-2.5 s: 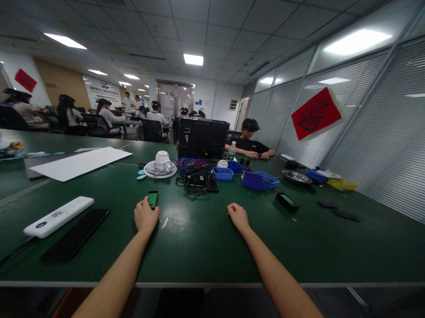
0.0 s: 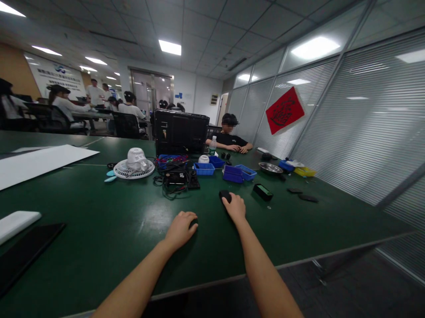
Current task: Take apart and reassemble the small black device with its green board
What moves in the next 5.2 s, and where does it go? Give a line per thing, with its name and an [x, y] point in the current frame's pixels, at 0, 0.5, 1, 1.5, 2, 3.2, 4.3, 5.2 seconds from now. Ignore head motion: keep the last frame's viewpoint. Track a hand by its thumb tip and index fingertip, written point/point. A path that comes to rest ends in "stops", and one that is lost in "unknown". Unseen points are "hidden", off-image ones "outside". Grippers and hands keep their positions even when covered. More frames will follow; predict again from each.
small black plastic casing: [226, 197] [231, 198] [234, 198] [237, 196] [229, 189] [215, 198] [213, 206] [214, 207]
green circuit board: hidden hidden hidden hidden hidden [237, 199] [224, 200] [226, 199]
left hand: [196, 224]/[199, 219] [196, 224]/[200, 219] [197, 225]/[199, 220] [197, 224]/[200, 220] [197, 225]/[200, 220] [203, 217]/[204, 206] [213, 215]/[216, 214] [214, 217]/[214, 208]
right hand: [225, 198]/[230, 193] [232, 196]/[234, 194] [241, 192]/[241, 196] [235, 198]/[240, 199] [229, 197]/[234, 187] [214, 205]/[213, 199] [231, 197]/[234, 196] [225, 205]/[232, 195]

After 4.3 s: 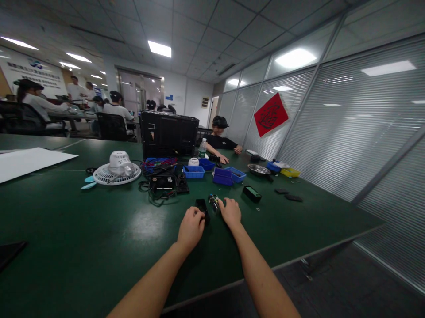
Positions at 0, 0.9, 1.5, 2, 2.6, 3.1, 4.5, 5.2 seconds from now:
green circuit board: [214, 203] [216, 203] [222, 194] [211, 199] [210, 202] [210, 203] [207, 205] [195, 208]
left hand: [202, 220]/[205, 218] [203, 222]/[203, 213] [210, 232]/[215, 222] [204, 222]/[207, 219] [204, 223]/[207, 218] [204, 223]/[207, 217] [204, 223]/[207, 217] [201, 214]/[192, 204]
right hand: [220, 200]/[224, 199] [215, 208]/[221, 198] [221, 197]/[224, 195] [212, 204]/[214, 199] [211, 206]/[213, 202] [212, 205]/[214, 203] [209, 209]/[211, 204] [204, 208]/[199, 215]

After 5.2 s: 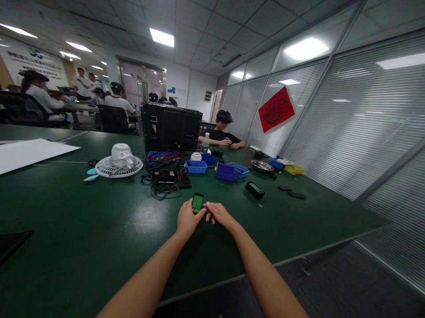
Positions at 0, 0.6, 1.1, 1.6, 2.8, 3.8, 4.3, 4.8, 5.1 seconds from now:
small black plastic casing: [197, 203] [186, 205] [148, 205] [94, 205] [148, 207] [193, 201] [215, 197] [220, 195] [223, 194]
green circuit board: [197, 203] [185, 206] [142, 208] [85, 210] [139, 209] [191, 196] [216, 192] [220, 194] [222, 194]
left hand: [203, 209]/[194, 199] [188, 212]/[181, 199] [149, 212]/[139, 202] [105, 208]/[79, 204] [152, 212]/[143, 203] [176, 214]/[181, 209] [176, 213]/[177, 207] stops
right hand: [207, 203]/[201, 210] [209, 204]/[207, 208] [210, 203]/[208, 206] [210, 203]/[209, 206] [183, 207]/[182, 208] [194, 207]/[198, 197] [215, 196]/[220, 195] [217, 197]/[224, 191] [227, 193]/[226, 195]

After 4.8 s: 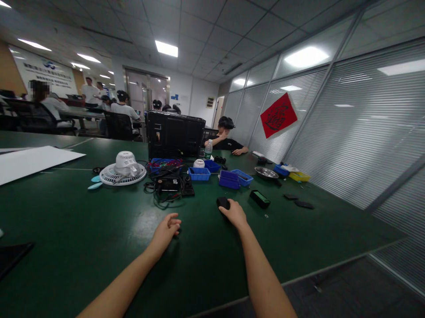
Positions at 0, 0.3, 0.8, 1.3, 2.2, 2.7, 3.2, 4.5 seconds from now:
small black plastic casing: [224, 204] [227, 203] [232, 198] [213, 202] [203, 209] stops
green circuit board: [225, 205] [227, 206] [230, 208] [230, 208] [227, 205] [220, 204] [215, 206] [209, 201]
left hand: [180, 225]/[178, 216] [180, 225]/[178, 217] [180, 225]/[180, 218] [181, 226]/[181, 219] [209, 221]/[208, 214] [203, 221]/[205, 220] [202, 221]/[204, 215] [200, 220]/[203, 214]
right hand: [221, 206]/[228, 200] [231, 202]/[230, 204] [232, 200]/[237, 203] [212, 208]/[217, 198] [233, 199]/[236, 201] [219, 204]/[224, 203] [215, 209]/[220, 209] [208, 204]/[212, 199]

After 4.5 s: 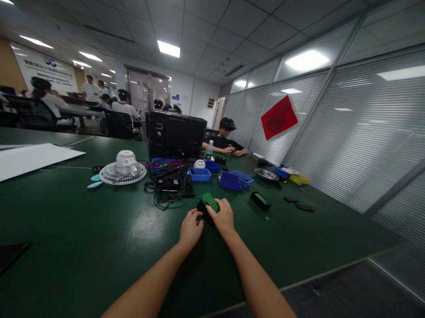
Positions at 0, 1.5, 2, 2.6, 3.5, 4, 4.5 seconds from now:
small black plastic casing: [204, 211] [205, 211] [197, 211] [185, 227] [98, 223] [92, 225] [102, 224]
green circuit board: [211, 202] [206, 208] [197, 212] [184, 231] [88, 228] [82, 229] [94, 228]
left hand: [201, 222]/[204, 215] [202, 221]/[204, 211] [199, 217]/[196, 206] [184, 238]/[186, 221] [103, 227]/[88, 214] [91, 233]/[73, 235] [101, 236]/[89, 229]
right hand: [209, 206]/[213, 200] [208, 209]/[208, 209] [202, 211]/[199, 207] [208, 209]/[205, 209] [182, 220]/[180, 219] [164, 228]/[163, 228] [166, 227]/[164, 229]

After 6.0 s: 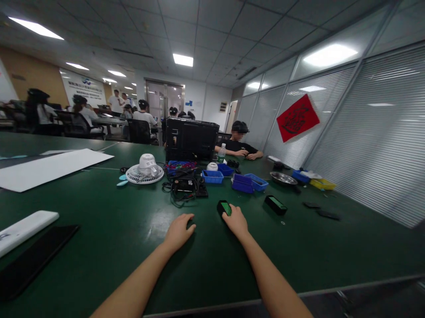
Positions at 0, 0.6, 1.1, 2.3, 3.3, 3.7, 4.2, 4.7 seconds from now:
small black plastic casing: [224, 210] [233, 207] [237, 208] [240, 197] [224, 211] stops
green circuit board: [226, 208] hidden hidden hidden [242, 208] [240, 209] [247, 210] [243, 209]
right hand: [225, 212]/[230, 205] [232, 210]/[238, 203] [241, 206]/[240, 208] [238, 203]/[245, 193] [239, 203]/[238, 203] [240, 212]/[243, 206] [251, 207]/[251, 208] [248, 208]/[246, 207]

